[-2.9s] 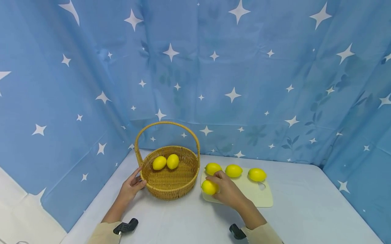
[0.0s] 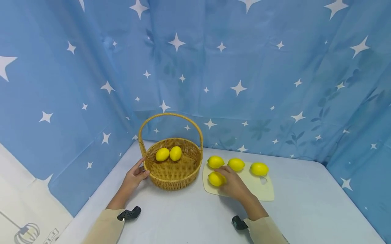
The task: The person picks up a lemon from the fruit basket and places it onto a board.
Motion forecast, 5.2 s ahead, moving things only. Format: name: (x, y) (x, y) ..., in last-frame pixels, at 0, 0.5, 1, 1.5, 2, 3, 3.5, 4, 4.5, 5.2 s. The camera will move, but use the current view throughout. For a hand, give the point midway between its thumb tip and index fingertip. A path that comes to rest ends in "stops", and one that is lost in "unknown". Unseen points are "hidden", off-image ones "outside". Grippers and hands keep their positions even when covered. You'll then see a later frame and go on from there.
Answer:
yellow lemon: (175, 153) (175, 153) (175, 153) (175, 155) (174, 155) (176, 162) (177, 164) (177, 164) (185, 167) (208, 169)
right hand: (221, 179) (199, 172) (182, 163) (174, 154) (175, 157) (180, 163) (180, 165) (180, 165) (189, 166) (211, 170)

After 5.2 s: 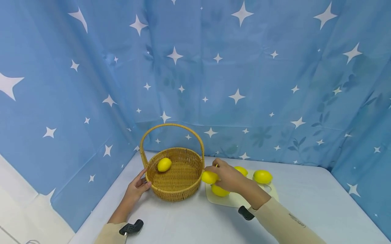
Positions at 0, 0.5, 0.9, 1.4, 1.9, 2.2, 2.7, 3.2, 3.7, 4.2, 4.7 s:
yellow lemon: (210, 177) (224, 180) (234, 185) (240, 189) stops
right hand: (213, 179) (228, 182) (237, 187) (243, 191) (244, 192) (245, 193) (246, 194) (245, 194) (244, 193) stops

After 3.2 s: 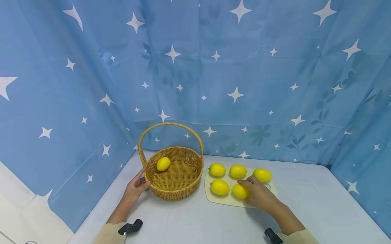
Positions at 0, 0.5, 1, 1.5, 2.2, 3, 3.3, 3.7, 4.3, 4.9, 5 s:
yellow lemon: (163, 163) (163, 163) (163, 163) (163, 163) (163, 163) (163, 163) (163, 163) (162, 164) (161, 164) (166, 172) (167, 174)
right hand: (245, 192) (243, 191) (242, 193) (240, 191) (216, 181) (176, 170) (171, 165) (167, 167) (167, 172) stops

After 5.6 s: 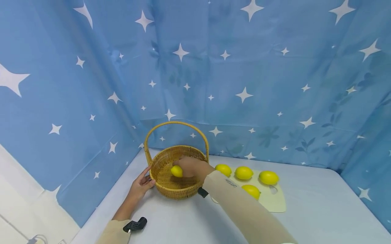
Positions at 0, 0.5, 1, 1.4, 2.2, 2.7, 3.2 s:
yellow lemon: (177, 171) (186, 169) (195, 169) (207, 175) (250, 184) (271, 191) (274, 198)
right hand: (179, 171) (189, 169) (198, 169) (211, 176) (254, 186) (274, 193) (278, 201)

